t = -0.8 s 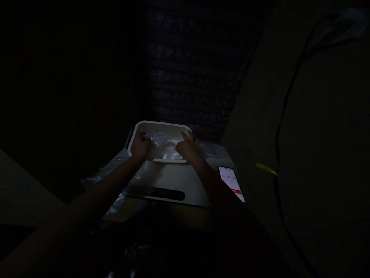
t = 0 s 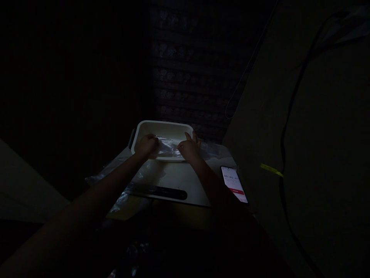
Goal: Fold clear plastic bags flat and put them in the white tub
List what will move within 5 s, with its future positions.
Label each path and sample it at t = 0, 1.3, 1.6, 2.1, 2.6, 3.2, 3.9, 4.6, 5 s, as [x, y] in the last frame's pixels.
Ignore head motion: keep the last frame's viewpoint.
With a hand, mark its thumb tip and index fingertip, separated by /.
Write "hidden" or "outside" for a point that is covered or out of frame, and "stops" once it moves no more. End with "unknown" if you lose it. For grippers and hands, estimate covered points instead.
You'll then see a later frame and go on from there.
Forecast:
clear plastic bag: [164, 145] [171, 150] [173, 151] [175, 147] hidden hidden hidden hidden hidden
clear plastic bag: hidden hidden hidden hidden [191, 161] [191, 161] [191, 161] [200, 157] [198, 163]
left hand: [157, 142]/[160, 141] [169, 148]/[170, 145] [170, 148]/[170, 145] [168, 148]/[168, 148] [169, 143]/[166, 146] [178, 171]/[179, 172] [175, 164]/[179, 162] [187, 153]/[189, 147] [193, 155]/[192, 157]
right hand: [179, 147]/[177, 148] [186, 145]/[179, 139] [185, 145]/[179, 137] [188, 145]/[182, 131] [194, 138]/[190, 133] [201, 159]/[200, 158] [201, 158]/[201, 156] [208, 150]/[205, 151] [203, 155]/[200, 154]

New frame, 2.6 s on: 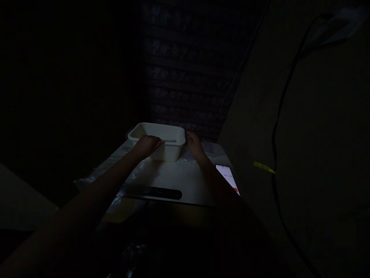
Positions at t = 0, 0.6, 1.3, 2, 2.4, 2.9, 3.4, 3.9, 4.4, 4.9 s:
clear plastic bag: [185, 161] [185, 161] [187, 160] [195, 156] [193, 162] [188, 167] [187, 168] [189, 164] [190, 158] [190, 155]
left hand: [163, 143]/[160, 146] [173, 171]/[174, 171] [170, 163]/[174, 162] [181, 153]/[184, 146] [188, 154]/[187, 157] [184, 157]/[184, 153] [184, 162]/[184, 159] [178, 155]/[177, 157] [178, 154]/[177, 155] [177, 149]/[175, 150]
right hand: [189, 137]/[184, 132] [197, 158]/[195, 157] [197, 157]/[197, 155] [203, 148]/[200, 150] [198, 153]/[195, 153] [193, 158]/[188, 158] [191, 158]/[188, 158] [199, 159]/[197, 159] [204, 150]/[201, 153] [205, 148]/[201, 149]

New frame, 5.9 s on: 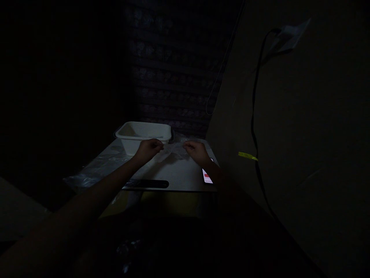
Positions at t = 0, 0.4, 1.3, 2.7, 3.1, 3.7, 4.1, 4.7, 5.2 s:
clear plastic bag: [173, 151] [172, 150] [180, 152] [184, 167] [182, 168] [177, 174] [174, 171] [175, 168] [172, 165]
left hand: [163, 147]/[162, 147] [168, 148]/[165, 147] [162, 150]/[161, 155] [174, 189]/[170, 187] [172, 188]/[173, 177] [169, 184]/[171, 176] [167, 174]/[168, 170] [157, 152]/[166, 157] [157, 146]/[165, 146]
right hand: [185, 147]/[181, 145] [176, 155]/[181, 135] [195, 141]/[193, 144] [203, 152]/[202, 146] [199, 159]/[195, 159] [191, 165]/[190, 167] [178, 161]/[175, 159] [183, 157]/[180, 150] [181, 162]/[174, 151]

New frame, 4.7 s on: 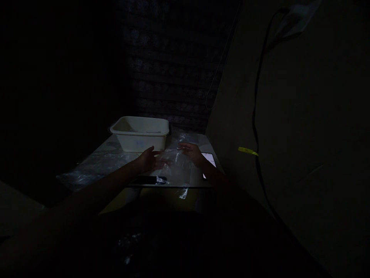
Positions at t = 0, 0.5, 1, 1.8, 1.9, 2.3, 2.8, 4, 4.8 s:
left hand: [155, 148]/[164, 152] [154, 141]/[163, 142] [154, 166]/[159, 157] [173, 183]/[178, 173] stops
right hand: [181, 152]/[178, 145] [179, 157]/[172, 146] [184, 155]/[178, 149] [188, 164]/[187, 165] [187, 159]/[186, 161] unknown

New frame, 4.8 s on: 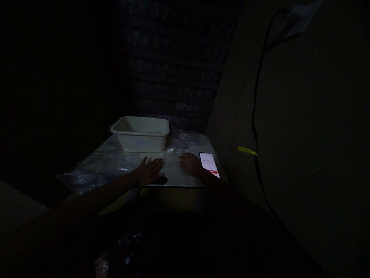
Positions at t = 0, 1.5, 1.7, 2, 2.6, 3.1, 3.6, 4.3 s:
clear plastic bag: [171, 166] [174, 175] [175, 175] [172, 173] [173, 167] [171, 166] [176, 166] [177, 166]
left hand: [161, 175]/[165, 163] [164, 186]/[170, 181] [162, 181]/[166, 179] [161, 177]/[162, 178] [162, 164]/[159, 170] [157, 161]/[156, 165] [169, 168]/[170, 160] [180, 173]/[177, 164]
right hand: [180, 164]/[178, 159] [187, 186]/[181, 179] [188, 177]/[184, 177] [186, 172]/[183, 172] [188, 165]/[187, 170] [185, 163]/[185, 170] [186, 165]/[186, 167] [181, 165]/[179, 160]

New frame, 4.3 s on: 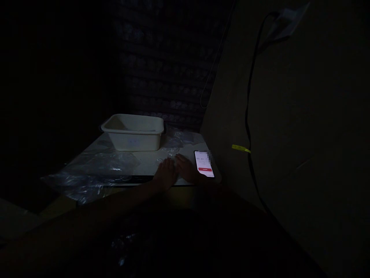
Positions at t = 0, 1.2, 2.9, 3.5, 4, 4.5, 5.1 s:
clear plastic bag: [172, 164] [168, 165] [164, 164] [168, 162] [167, 160] [169, 166] [168, 166]
left hand: [176, 172]/[172, 163] [165, 172]/[162, 159] [157, 152]/[161, 158] [159, 158]/[162, 157] [154, 160]/[157, 156] [156, 161]/[157, 158] [167, 185]/[165, 165]
right hand: [176, 164]/[174, 158] [173, 170]/[176, 160] [179, 154]/[174, 154] [179, 158]/[179, 157] unknown

